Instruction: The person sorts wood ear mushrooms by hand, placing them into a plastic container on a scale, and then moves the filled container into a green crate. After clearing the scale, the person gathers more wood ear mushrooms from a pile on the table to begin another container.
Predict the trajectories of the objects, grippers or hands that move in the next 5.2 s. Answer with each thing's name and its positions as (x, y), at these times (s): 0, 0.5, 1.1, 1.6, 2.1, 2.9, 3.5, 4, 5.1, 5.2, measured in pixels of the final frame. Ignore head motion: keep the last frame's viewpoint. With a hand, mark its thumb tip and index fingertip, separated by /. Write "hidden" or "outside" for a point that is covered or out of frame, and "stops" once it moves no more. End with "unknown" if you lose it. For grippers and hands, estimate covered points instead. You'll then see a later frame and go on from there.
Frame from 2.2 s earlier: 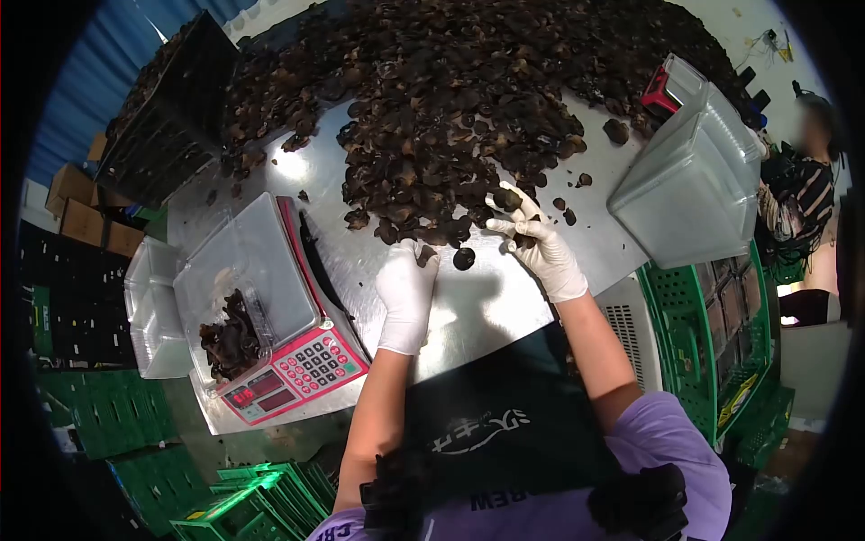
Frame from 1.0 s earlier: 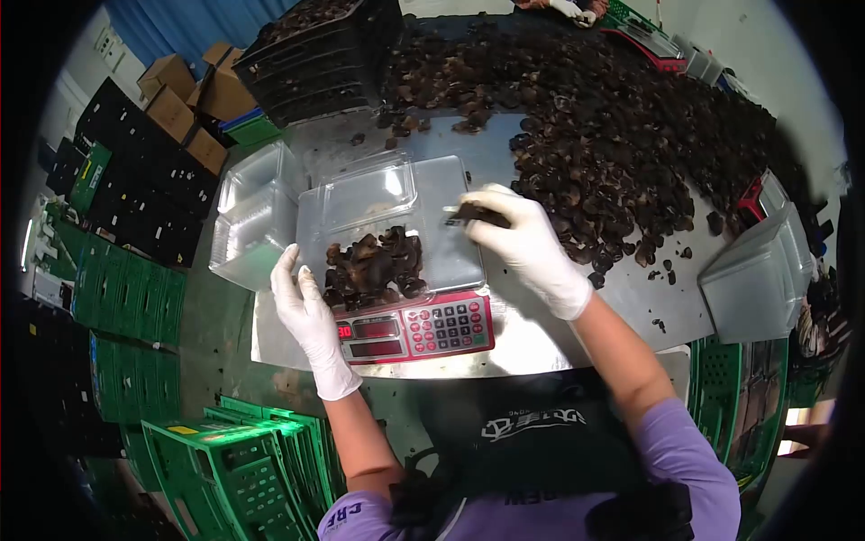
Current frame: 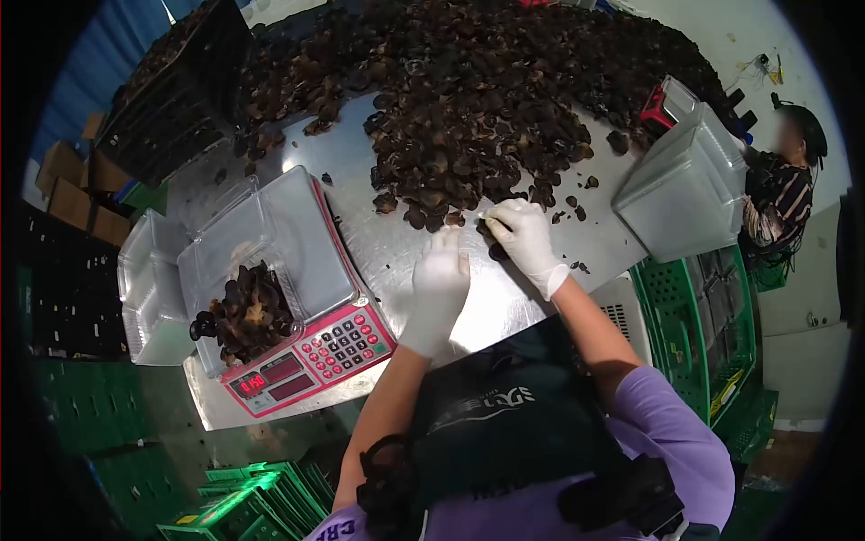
handful of wood ear mushrooms: hidden hidden hidden hidden (479, 239) (478, 230) (477, 221) (188, 337) hidden hidden
handful of wood ear mushrooms: hidden hidden (588, 261) (560, 240) (544, 209) (519, 167) (540, 195) (261, 250) hidden hidden
left hand: (465, 253)/(461, 229) (430, 239)/(425, 223) (455, 213)/(454, 211) (563, 321)/(573, 316) (473, 225)/(481, 217) (504, 194)/(501, 176) (480, 238)/(476, 240) (193, 348)/(170, 325) (180, 392)/(168, 376) (178, 386)/(167, 370)
right hand: (490, 223)/(488, 218) (453, 222)/(459, 210) (586, 271)/(586, 258) (561, 242)/(565, 240) (524, 214)/(527, 198) (515, 175)/(517, 157) (526, 211)/(526, 200) (259, 263)/(255, 252) (326, 292)/(307, 283) (334, 295)/(319, 288)

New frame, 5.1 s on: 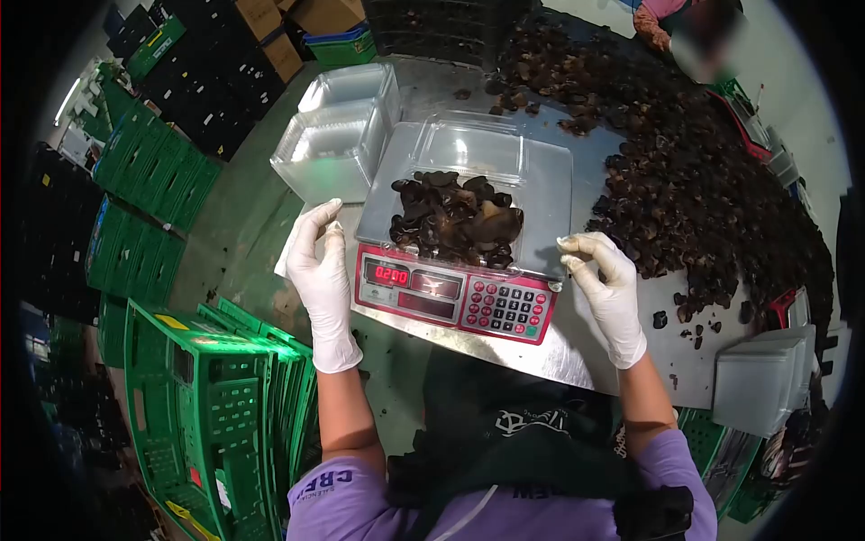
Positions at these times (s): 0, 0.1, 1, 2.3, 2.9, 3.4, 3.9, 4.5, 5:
clear plastic clamshell container: (459, 196) (459, 196) (458, 197) (434, 230) (153, 402) (221, 391) (220, 384) (216, 380) (210, 361)
left hand: (332, 228)/(333, 205) (335, 222)/(337, 199) (397, 141)/(402, 146) (364, 286)/(365, 249) (159, 447)/(154, 431) (230, 429)/(233, 439) (216, 402)/(232, 397) (228, 402)/(230, 412) (212, 378)/(215, 379)
right hand: (571, 264)/(564, 245) (571, 270)/(564, 256) (529, 289)/(546, 240) (498, 281)/(498, 260) (386, 324)/(381, 320) (386, 319)/(384, 319) (428, 312)/(428, 299) (472, 309)/(451, 279) (485, 316)/(479, 318)

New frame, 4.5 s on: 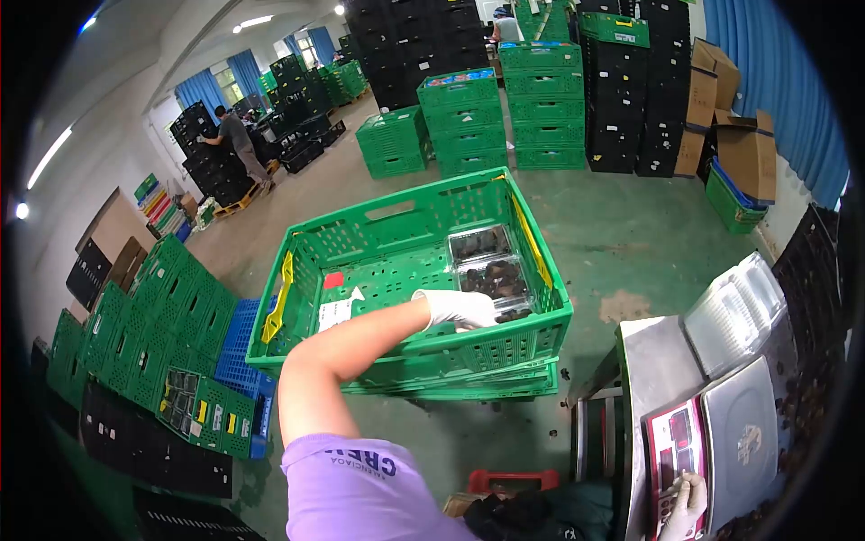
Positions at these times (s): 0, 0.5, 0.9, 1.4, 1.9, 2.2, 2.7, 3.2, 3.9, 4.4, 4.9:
clear plastic clamshell container: (506, 314) (521, 300) hidden hidden hidden hidden hidden hidden hidden hidden hidden
clear plastic clamshell container: hidden hidden hidden (753, 315) (742, 467) stops
left hand: (492, 336)/(474, 336) (507, 309)/(502, 309) (727, 336)/(748, 330) (744, 305)/(750, 296) (700, 494)/(714, 495) unknown
right hand: (676, 499)/(690, 472) (680, 511)/(679, 508) outside outside unknown

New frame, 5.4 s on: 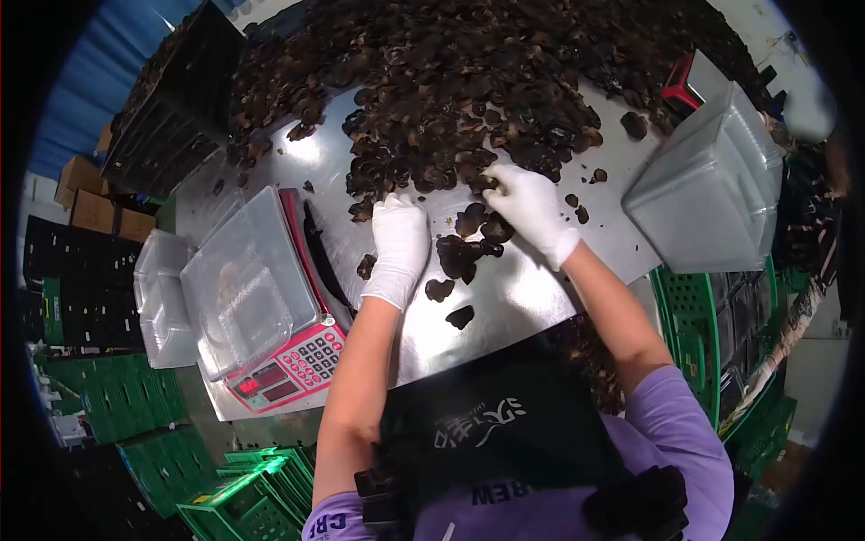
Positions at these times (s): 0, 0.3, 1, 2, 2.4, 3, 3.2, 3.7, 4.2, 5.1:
handful of wood ear mushrooms: (487, 184) (600, 213) (549, 197) (545, 203) (564, 204) (584, 277) (611, 276) (520, 255) (507, 210) (274, 278)
handful of wood ear mushrooms: hidden hidden hidden hidden hidden hidden hidden (407, 258) (399, 225) (242, 309)
left hand: (414, 217)/(410, 218) (507, 293)/(509, 288) (442, 215)/(440, 220) (449, 215)/(449, 199) (425, 233)/(446, 213) (487, 314)/(487, 288) (423, 290)/(418, 272) (409, 261)/(401, 250) (399, 227)/(384, 217) (233, 327)/(221, 311)
right hand: (490, 193)/(490, 181) (601, 217)/(596, 204) (545, 192)/(537, 189) (550, 207)/(539, 198) (548, 175)/(541, 176) (584, 288)/(572, 273) (602, 288)/(594, 269) (518, 268)/(521, 263) (499, 218)/(503, 203) (256, 272)/(266, 284)

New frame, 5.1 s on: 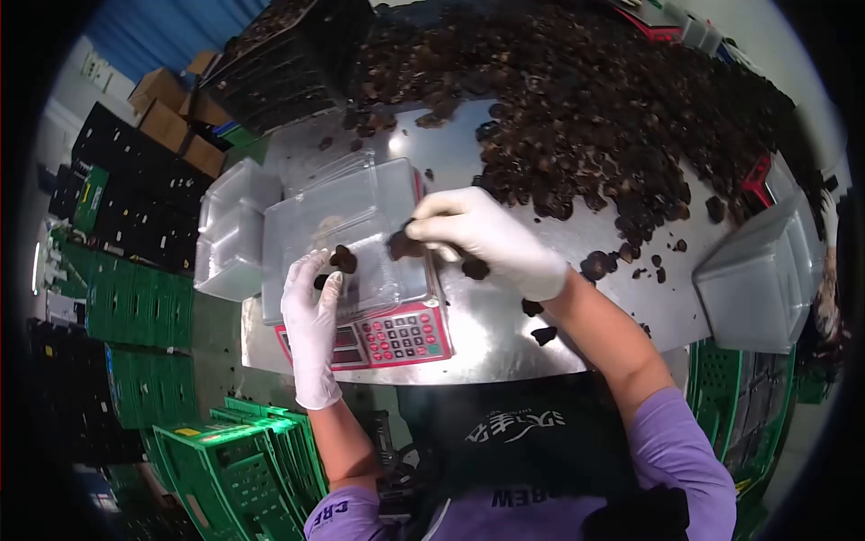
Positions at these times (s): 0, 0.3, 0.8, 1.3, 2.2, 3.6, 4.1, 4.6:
handful of wood ear mushrooms: (409, 243) (315, 285) (338, 267) stops
handful of wood ear mushrooms: (338, 264) (328, 301) stops
handful of wood ear mushrooms: hidden hidden hidden hidden (515, 255) (541, 291) (534, 306) (520, 316)
handful of wood ear mushrooms: hidden hidden hidden hidden hidden hidden (654, 295) (597, 277)
left hand: (334, 277)/(326, 257) (244, 338)/(233, 323) (235, 364)/(224, 349) (490, 285)/(487, 254) (504, 259)/(506, 251) (544, 279)/(552, 265) (529, 313)/(538, 296) (546, 327)/(546, 313)
right hand: (416, 230)/(418, 245) (310, 289)/(316, 267) (535, 240)/(528, 229) (579, 311)/(589, 277) (570, 276)/(571, 275) (604, 312)/(608, 304) (658, 302)/(650, 285) (592, 280)/(592, 274)

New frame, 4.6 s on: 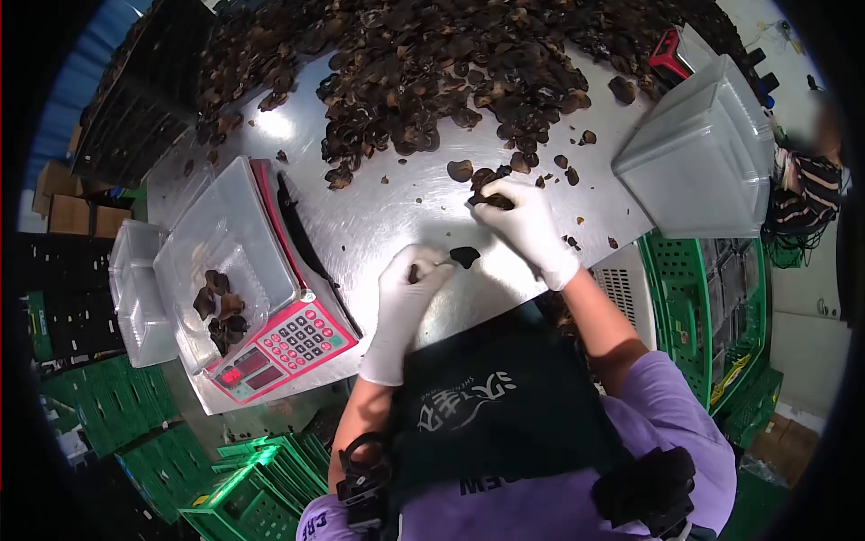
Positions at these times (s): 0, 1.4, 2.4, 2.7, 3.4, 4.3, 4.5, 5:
handful of wood ear mushrooms: (416, 273) (490, 185) (389, 243) (174, 321) (211, 324) stops
handful of wood ear mushrooms: (492, 202) (572, 188) (515, 341) (498, 290) (223, 294) stops
left hand: (447, 277)/(441, 261) (495, 202)/(479, 170) (387, 257)/(393, 230) (178, 318)/(166, 306) (184, 361)/(169, 343) (442, 287)/(415, 248) (478, 228)/(437, 182) (619, 335)/(629, 308)
right hand: (482, 209)/(480, 201) (556, 194)/(555, 182) (498, 360)/(495, 352) (506, 311)/(503, 296) (326, 312)/(319, 297) (523, 151)/(560, 118) (566, 156)/(598, 126) (653, 254)/(649, 248)

